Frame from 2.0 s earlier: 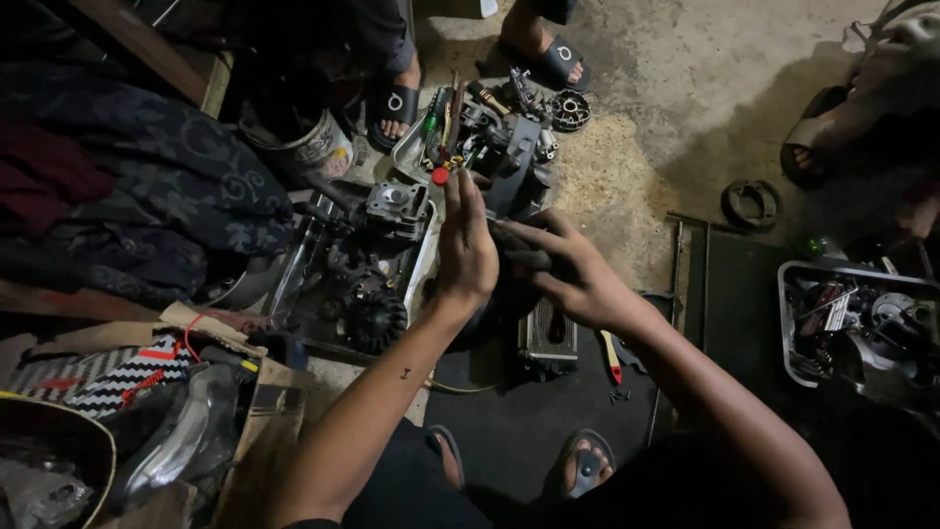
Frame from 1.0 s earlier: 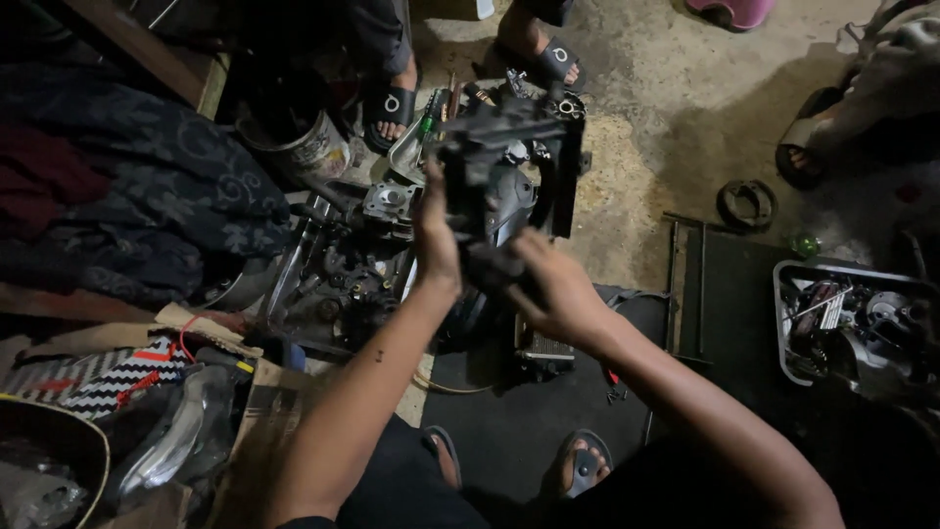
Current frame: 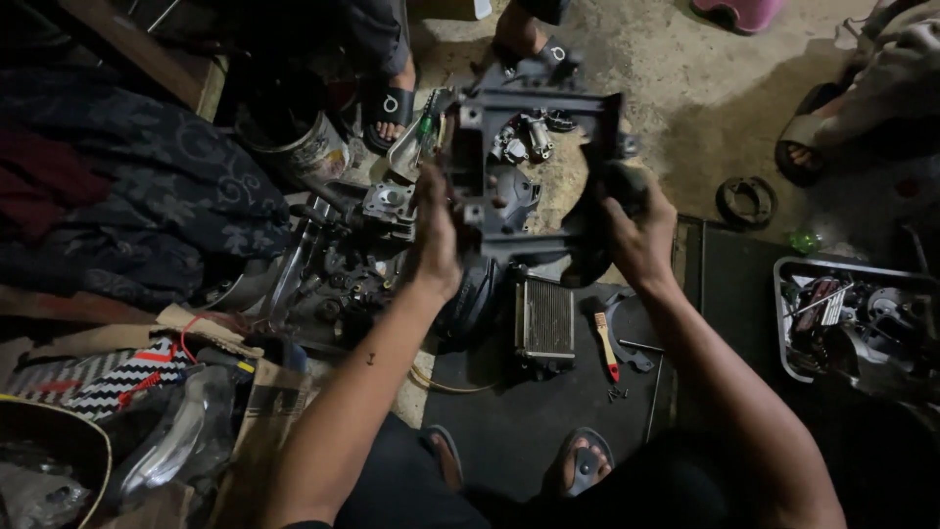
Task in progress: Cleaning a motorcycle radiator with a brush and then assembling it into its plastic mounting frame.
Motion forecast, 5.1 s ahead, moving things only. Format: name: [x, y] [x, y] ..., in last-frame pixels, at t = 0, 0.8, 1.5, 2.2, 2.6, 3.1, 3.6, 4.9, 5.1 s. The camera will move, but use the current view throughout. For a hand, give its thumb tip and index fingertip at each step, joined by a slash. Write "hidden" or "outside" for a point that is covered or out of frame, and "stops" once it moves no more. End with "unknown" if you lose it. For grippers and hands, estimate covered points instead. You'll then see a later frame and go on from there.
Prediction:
black plastic radiator mounting frame: [532, 173] [509, 165] [493, 160] [492, 152] [497, 151] [495, 147] [505, 151] stops
dark cleaning rag: [605, 213] [501, 265] [495, 265] [503, 257] [495, 265] [503, 264] [510, 258] [495, 263] [503, 257]
left hand: [428, 153]/[457, 150] [478, 175]/[443, 173] [466, 182]/[423, 172] [474, 185]/[415, 163] [478, 185]/[416, 160] [478, 187]/[406, 163] [479, 191]/[422, 157] stops
right hand: [605, 196]/[616, 163] [497, 284]/[478, 256] [501, 306]/[467, 255] [515, 285]/[482, 236] [502, 291]/[473, 239] [512, 290]/[484, 240] [514, 282]/[491, 231] [503, 286]/[475, 237] [515, 281]/[486, 232]

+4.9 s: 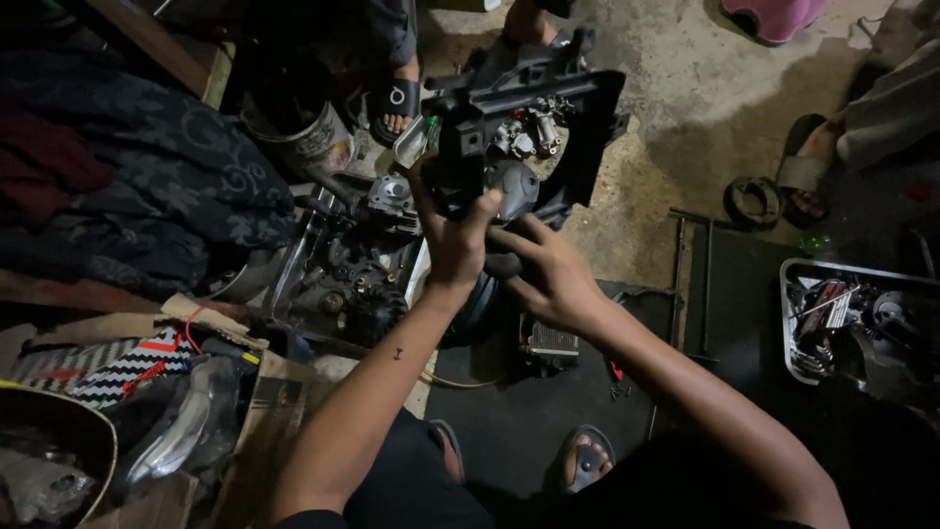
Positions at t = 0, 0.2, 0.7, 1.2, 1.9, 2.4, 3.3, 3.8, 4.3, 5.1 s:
black plastic radiator mounting frame: [521, 150] [522, 149] [507, 156] [505, 149] [515, 149] [518, 150] [511, 160] [531, 124] [500, 123] [533, 139]
dark cleaning rag: [505, 259] [513, 252] [552, 233] [547, 237] [516, 251] [517, 253] [581, 220] [566, 229] [575, 215] [543, 227]
left hand: [500, 191]/[446, 154] [494, 190]/[440, 151] [489, 188]/[433, 150] [484, 188]/[430, 150] [492, 193]/[440, 157] [493, 192]/[443, 154] [510, 188]/[464, 136] [564, 208]/[548, 192] [487, 179]/[476, 183] [509, 197]/[495, 192]
right hand: [513, 281]/[485, 232] [524, 277]/[497, 227] [554, 246]/[546, 199] [553, 253]/[540, 205] [520, 269]/[501, 223] [520, 270]/[501, 223] [576, 212]/[571, 217] [564, 216]/[559, 225] [570, 219]/[564, 184] [539, 251]/[529, 220]

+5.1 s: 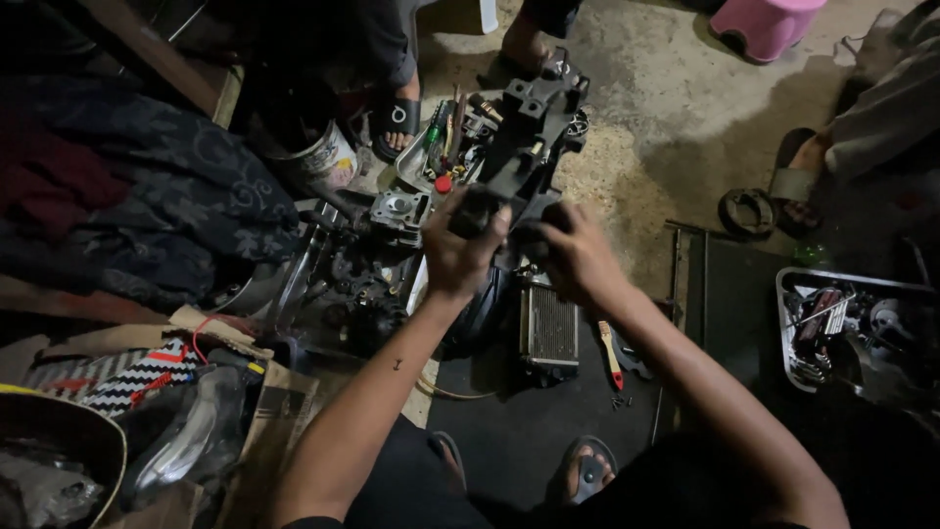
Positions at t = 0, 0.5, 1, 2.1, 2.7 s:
dark cleaning rag: [540, 238] [558, 222] [545, 228] stops
right hand: [537, 262]/[527, 232] [551, 231]/[543, 207] [545, 247]/[534, 215] [552, 248]/[535, 215] [548, 263]/[546, 216]

